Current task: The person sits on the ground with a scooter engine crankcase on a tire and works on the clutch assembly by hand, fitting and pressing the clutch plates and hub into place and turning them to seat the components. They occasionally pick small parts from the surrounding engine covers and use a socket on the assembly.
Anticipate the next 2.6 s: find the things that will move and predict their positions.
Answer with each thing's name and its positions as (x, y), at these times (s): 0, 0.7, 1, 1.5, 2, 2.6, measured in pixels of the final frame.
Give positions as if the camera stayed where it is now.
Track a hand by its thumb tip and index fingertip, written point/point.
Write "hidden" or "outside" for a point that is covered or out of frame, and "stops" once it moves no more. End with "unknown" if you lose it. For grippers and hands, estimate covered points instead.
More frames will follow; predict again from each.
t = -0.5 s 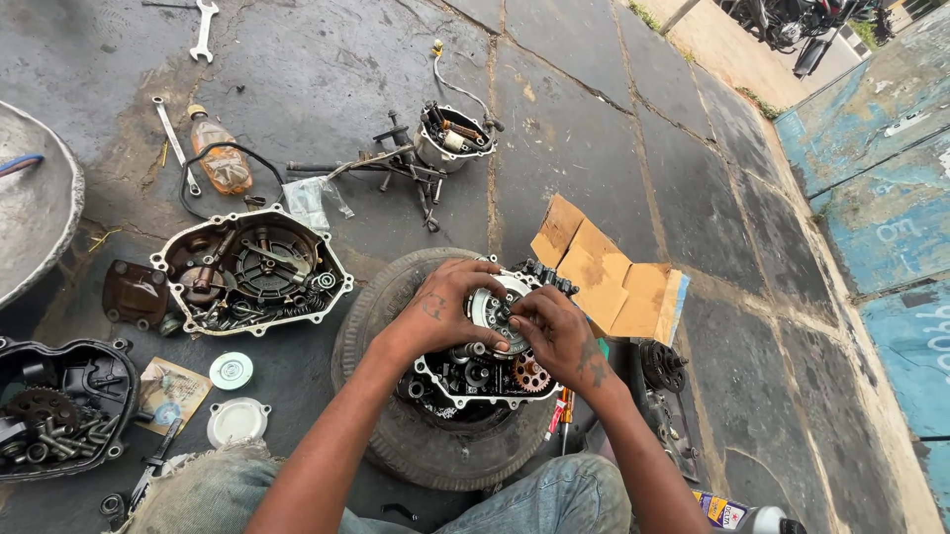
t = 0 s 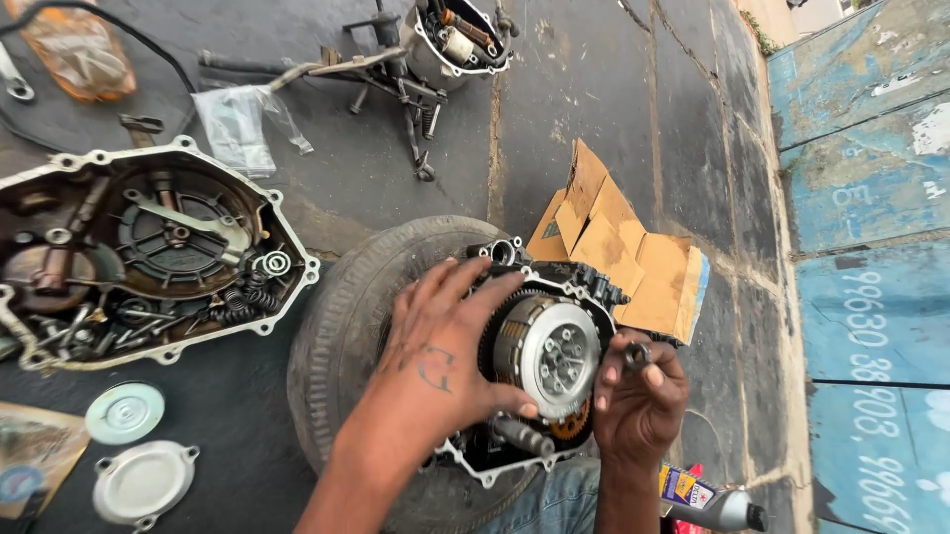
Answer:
small dark metal nut: (635, 356) (663, 367) (674, 367) (675, 364) (645, 363) (569, 339)
left hand: (527, 417)/(516, 267) (547, 349)/(504, 292) (519, 331)/(505, 295) (523, 333)/(509, 295) (571, 340)/(570, 278) (552, 365)/(570, 306)
right hand: (648, 370)/(633, 358) (680, 378)/(660, 371) (690, 371)/(669, 372) (695, 374)/(674, 377) (641, 382)/(664, 346) (567, 360)/(589, 331)

